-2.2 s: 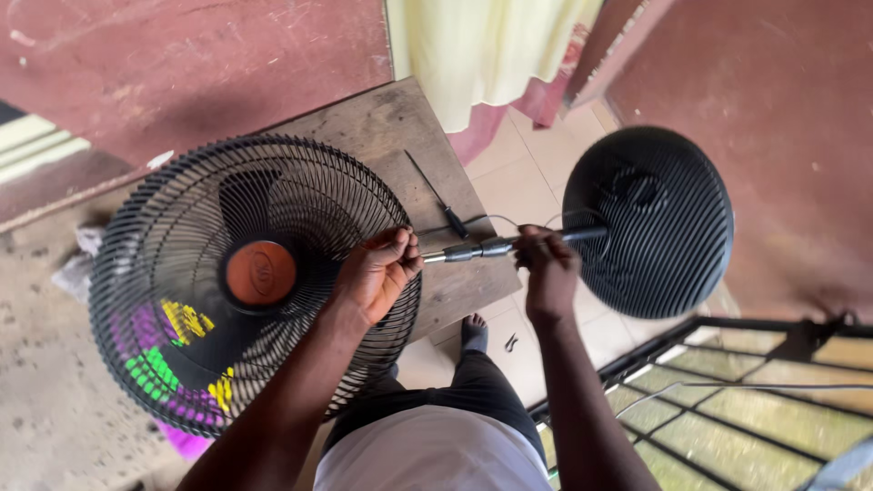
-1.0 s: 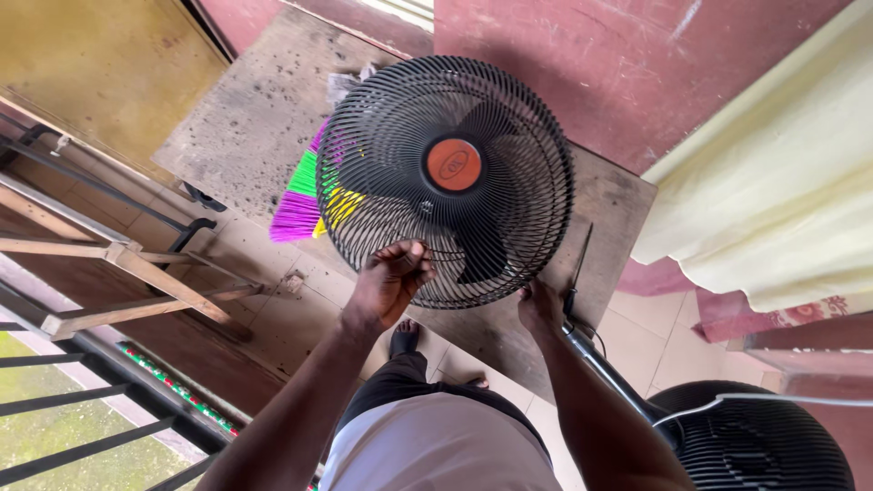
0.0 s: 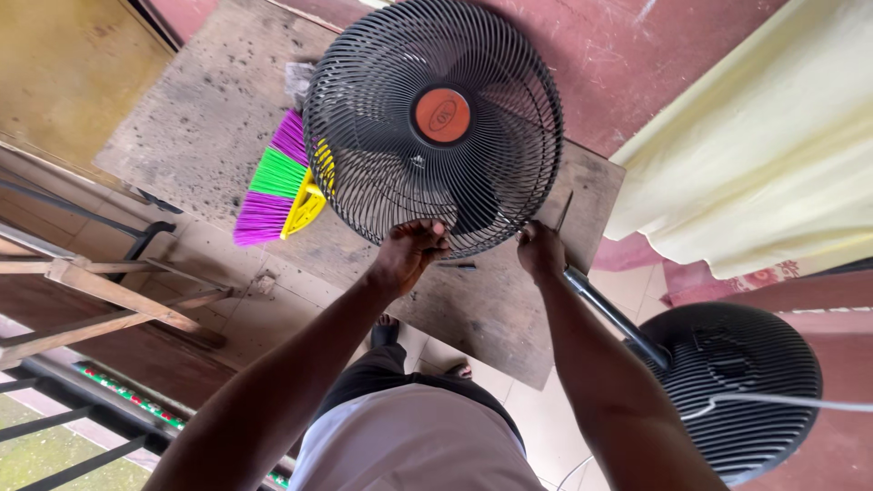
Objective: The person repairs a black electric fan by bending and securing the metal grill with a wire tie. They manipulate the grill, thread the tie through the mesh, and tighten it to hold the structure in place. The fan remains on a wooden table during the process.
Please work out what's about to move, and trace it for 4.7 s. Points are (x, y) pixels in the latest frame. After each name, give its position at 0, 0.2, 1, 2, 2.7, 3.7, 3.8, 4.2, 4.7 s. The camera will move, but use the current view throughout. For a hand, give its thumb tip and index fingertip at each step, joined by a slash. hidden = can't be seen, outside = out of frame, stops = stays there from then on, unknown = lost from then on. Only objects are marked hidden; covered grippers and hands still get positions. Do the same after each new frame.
black pedestal fan: (442, 130) (459, 61) stops
thin black wire tie: (457, 265) (457, 265) (453, 217) (316, 32) (306, 42) (270, 67) (269, 68) (242, 15) (249, 44)
left hand: (440, 228)/(439, 233) (441, 222)/(444, 226) (385, 176)/(392, 175) (306, 51)/(311, 47) (299, 42)/(309, 51) (260, 69)/(271, 74) (262, 73)/(274, 79) (257, 49)/(267, 55) (258, 61)/(271, 69)
right hand: (524, 235)/(524, 233) (501, 256)/(504, 251) (456, 222)/(451, 224) (328, 36)/(324, 16) (318, 53)/(320, 45) (270, 72)/(276, 76) (270, 71)/(277, 78) (250, 27)/(256, 21) (230, 41)/(236, 32)

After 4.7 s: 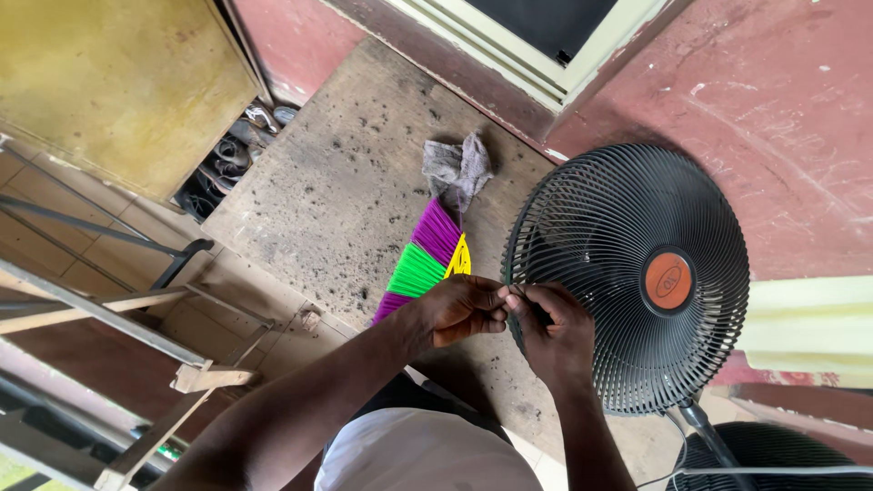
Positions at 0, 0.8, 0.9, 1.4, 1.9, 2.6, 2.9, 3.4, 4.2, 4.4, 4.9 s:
black pedestal fan: (648, 280) (648, 280) (648, 280) (649, 239) (652, 264) (616, 283) (607, 279) (607, 266) (581, 269) stops
thin black wire tie: (518, 291) (603, 258) (596, 255) (587, 255) (590, 248) (595, 254) (592, 253) (699, 200) hidden hidden hidden
left hand: (505, 290)/(515, 297) (473, 200)/(487, 203) (482, 187)/(483, 207) (492, 205)/(478, 217) (485, 257)/(479, 256) (456, 238)/(461, 232) (444, 240)/(440, 238) (455, 250)/(444, 238) (445, 243)/(436, 230) stops
right hand: (512, 299)/(518, 288) (588, 263)/(588, 259) (585, 257)/(582, 255) (575, 257)/(572, 258) (587, 251)/(587, 252) (584, 260)/(586, 258) (581, 260)/(583, 258) (688, 201)/(678, 209) (692, 216)/(691, 210) (681, 220)/(684, 219) (694, 231)/(688, 227)

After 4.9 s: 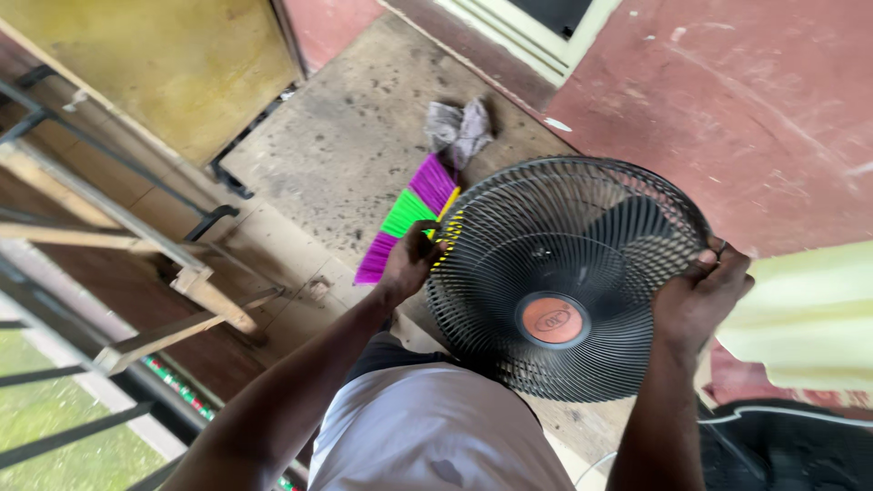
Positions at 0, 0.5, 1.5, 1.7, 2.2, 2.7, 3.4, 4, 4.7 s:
black pedestal fan: (567, 289) (576, 279) (579, 286) (578, 283) (582, 285) (577, 290) (575, 288) (577, 294) (585, 297)
left hand: (447, 245)/(440, 229) (445, 227)/(441, 227) (448, 239)/(441, 256) (451, 241)/(444, 250) (444, 239)/(432, 249) (448, 241)/(439, 251) (443, 233)/(426, 221) (451, 237)/(446, 238) (457, 235)/(449, 247)
right hand: (712, 257)/(706, 252) (732, 344)/(723, 346) (751, 334)/(747, 338) (743, 334)/(737, 342) (759, 332)/(759, 336) (749, 331)/(749, 337) (758, 328)/(747, 334) (758, 327)/(749, 334) (768, 331)/(752, 343)

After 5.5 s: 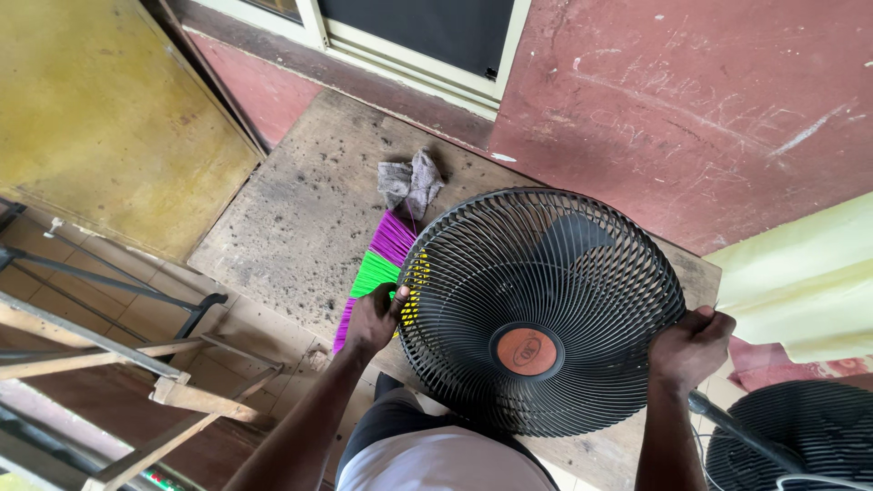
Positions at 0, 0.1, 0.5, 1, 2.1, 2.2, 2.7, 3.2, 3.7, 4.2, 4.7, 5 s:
black pedestal fan: (537, 316) (539, 318) (535, 327) (533, 327) (517, 329) (521, 329) (516, 327) (519, 318) (525, 324) (537, 298) stops
thin black wire tie: hidden hidden hidden hidden hidden hidden (669, 304) (667, 298) (699, 350) (651, 317) (604, 309) (578, 305)
left hand: (407, 288)/(402, 292) (409, 288)/(400, 296) (413, 281)/(399, 266) (433, 249)/(424, 238) (493, 225)/(481, 210) (502, 223)/(482, 210) (467, 221)/(453, 201) (451, 227)/(452, 205) (493, 217)/(492, 198) (478, 206)/(512, 223) (479, 225)/(534, 245) (506, 248)/(547, 262)
right hand: (707, 306)/(702, 321) (711, 309)/(704, 323) (709, 315)/(705, 322) (712, 315)/(701, 330) (694, 316)/(689, 329) (693, 316)/(688, 327) (695, 321)/(683, 334) (687, 336)/(677, 345) (691, 346)/(682, 358) (633, 309)/(636, 305) (510, 289)/(509, 278) (527, 299)/(530, 283)

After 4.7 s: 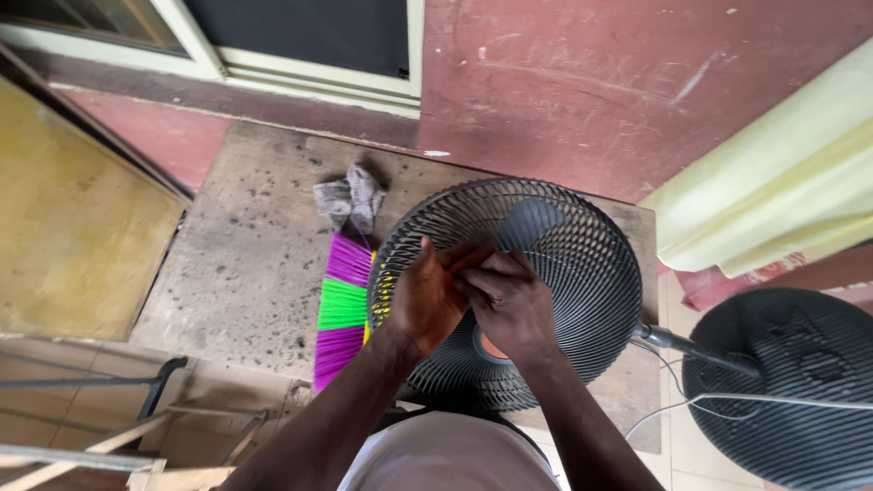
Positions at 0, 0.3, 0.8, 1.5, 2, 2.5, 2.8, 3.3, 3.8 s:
thin black wire tie: (560, 281) (537, 284) (502, 289) (511, 336) (674, 431) (668, 413) (669, 408) (681, 408) (670, 407)
left hand: (424, 236)/(482, 241) (455, 250)/(497, 253) (493, 289)/(501, 291) (510, 333)/(509, 338) (639, 397)/(633, 407) (666, 431)/(656, 434) (658, 427)/(647, 437) (649, 420)/(639, 426) (625, 401)/(618, 409)
right hand: (470, 287)/(466, 277) (490, 292)/(488, 277) (513, 288)/(511, 282) (512, 346)/(513, 332) (671, 424)/(670, 421) (664, 413)/(672, 411) (669, 412)/(676, 407) (681, 411)/(685, 403) (664, 414)/(677, 407)

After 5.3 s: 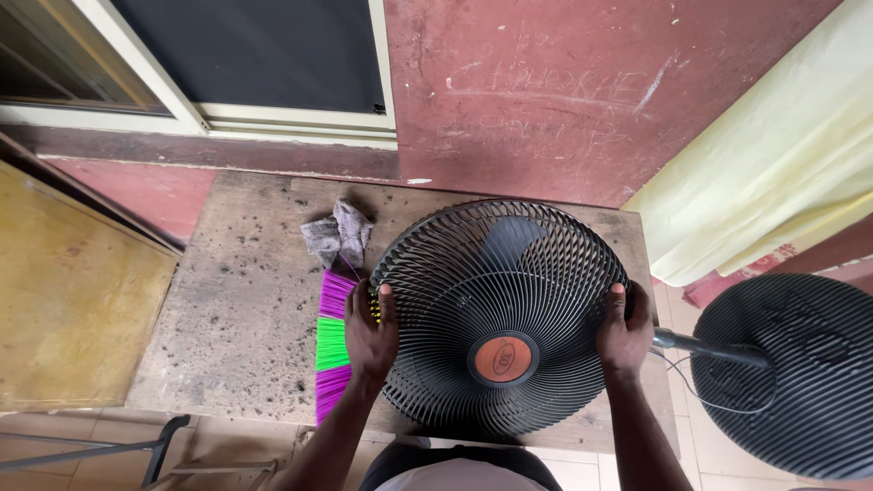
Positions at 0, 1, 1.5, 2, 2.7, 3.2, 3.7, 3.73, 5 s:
black pedestal fan: (499, 325) (489, 336) (488, 335) (487, 335) (481, 336) stops
left hand: (385, 286)/(362, 277) (371, 305)/(350, 294) (376, 304)/(351, 294) (375, 301)/(350, 294) (373, 300)/(352, 290) (367, 301)/(351, 289) (365, 301)/(350, 284) stops
right hand: (617, 286)/(626, 282) (609, 293)/(615, 292) (605, 287)/(608, 290) (601, 283)/(606, 289) (599, 286)/(606, 290) (598, 285)/(606, 290) (593, 283)/(600, 285) (593, 282)/(600, 285) (588, 260)/(590, 249)

